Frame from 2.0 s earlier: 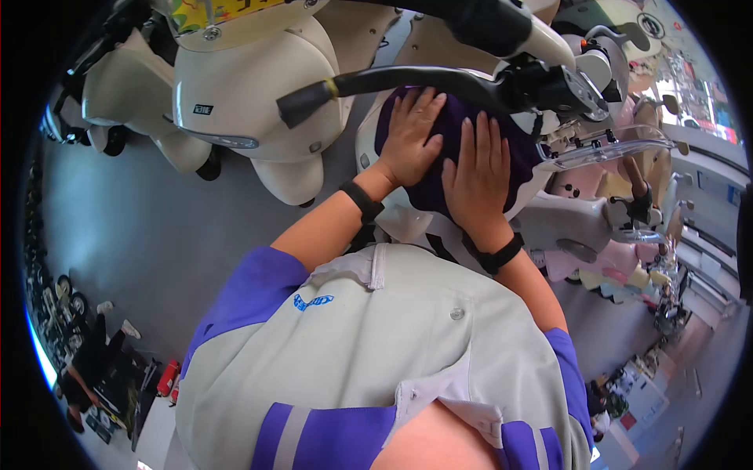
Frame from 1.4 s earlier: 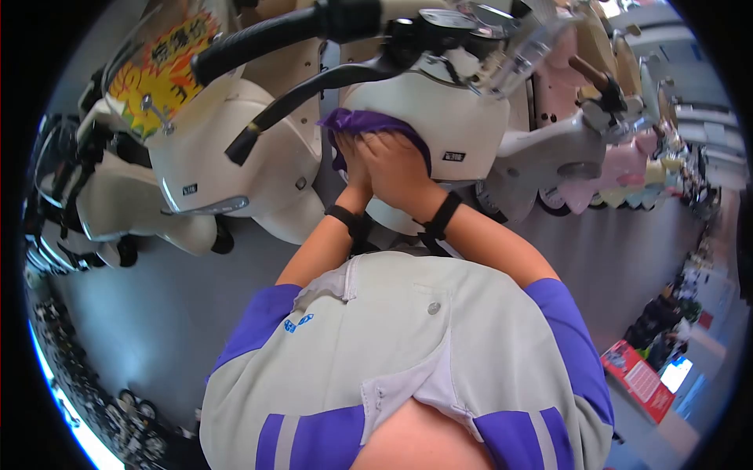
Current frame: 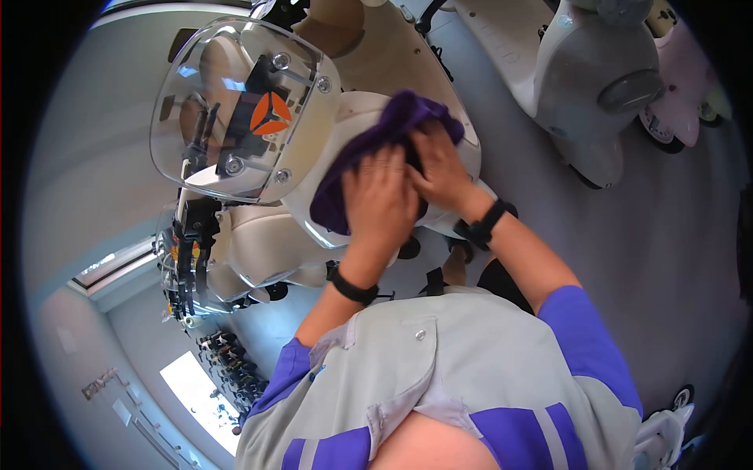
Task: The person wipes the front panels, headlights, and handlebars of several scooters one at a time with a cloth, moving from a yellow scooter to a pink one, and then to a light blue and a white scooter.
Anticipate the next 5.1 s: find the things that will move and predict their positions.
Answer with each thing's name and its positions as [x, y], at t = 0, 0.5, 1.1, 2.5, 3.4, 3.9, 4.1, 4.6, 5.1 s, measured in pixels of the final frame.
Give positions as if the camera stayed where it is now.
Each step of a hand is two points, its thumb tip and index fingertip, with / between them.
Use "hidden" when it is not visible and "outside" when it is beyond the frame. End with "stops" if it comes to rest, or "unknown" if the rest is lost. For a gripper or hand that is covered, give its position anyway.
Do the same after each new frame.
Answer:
purple cloth: [382, 143] [373, 141] [380, 159] [287, 215] [278, 181] [276, 179] [281, 187] [293, 204] [339, 187]
left hand: [408, 186]/[396, 149] [398, 183]/[384, 140] [401, 199]/[403, 165] [291, 215]/[271, 199] [272, 195]/[271, 184] [271, 159]/[280, 145] [285, 194]/[282, 176] [313, 223]/[305, 203] [375, 206]/[364, 181]
right hand: [401, 169]/[407, 127] [393, 145]/[396, 107] [405, 149]/[397, 117] [306, 238]/[278, 216] [306, 229]/[295, 200] [286, 216]/[265, 186] [305, 238]/[287, 215] [298, 237]/[282, 224] [391, 184]/[404, 161]

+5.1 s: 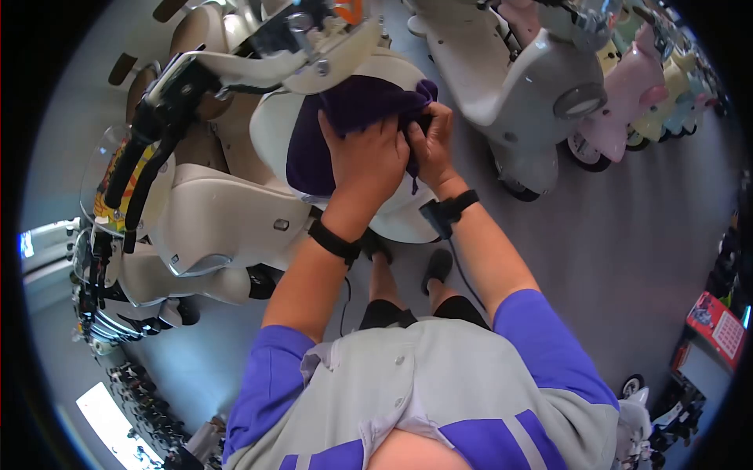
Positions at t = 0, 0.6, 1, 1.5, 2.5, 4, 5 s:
purple cloth: [353, 117] [331, 138] [313, 192] [360, 176] [338, 215] [443, 169] [370, 208]
left hand: [400, 132]/[394, 107] [333, 173]/[307, 146] [321, 191]/[302, 183] [376, 200]/[372, 184] [349, 212]/[332, 203] [432, 190]/[437, 175] [376, 215]/[359, 210]
right hand: [405, 126]/[421, 108] [339, 152]/[328, 126] [298, 225]/[289, 216] [376, 190]/[378, 183] [355, 217]/[332, 215] [437, 166]/[440, 154] [378, 214]/[367, 209]

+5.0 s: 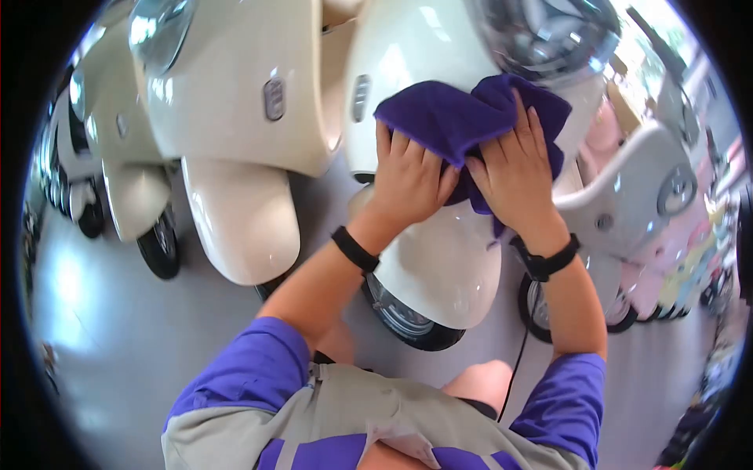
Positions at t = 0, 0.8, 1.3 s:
purple cloth: [468, 127] [370, 182] [377, 226]
left hand: [456, 165]/[447, 118] [394, 221]/[388, 196] [382, 226]/[379, 215]
right hand: [468, 157]/[472, 115] [403, 210]/[384, 190] [383, 259]/[373, 217]

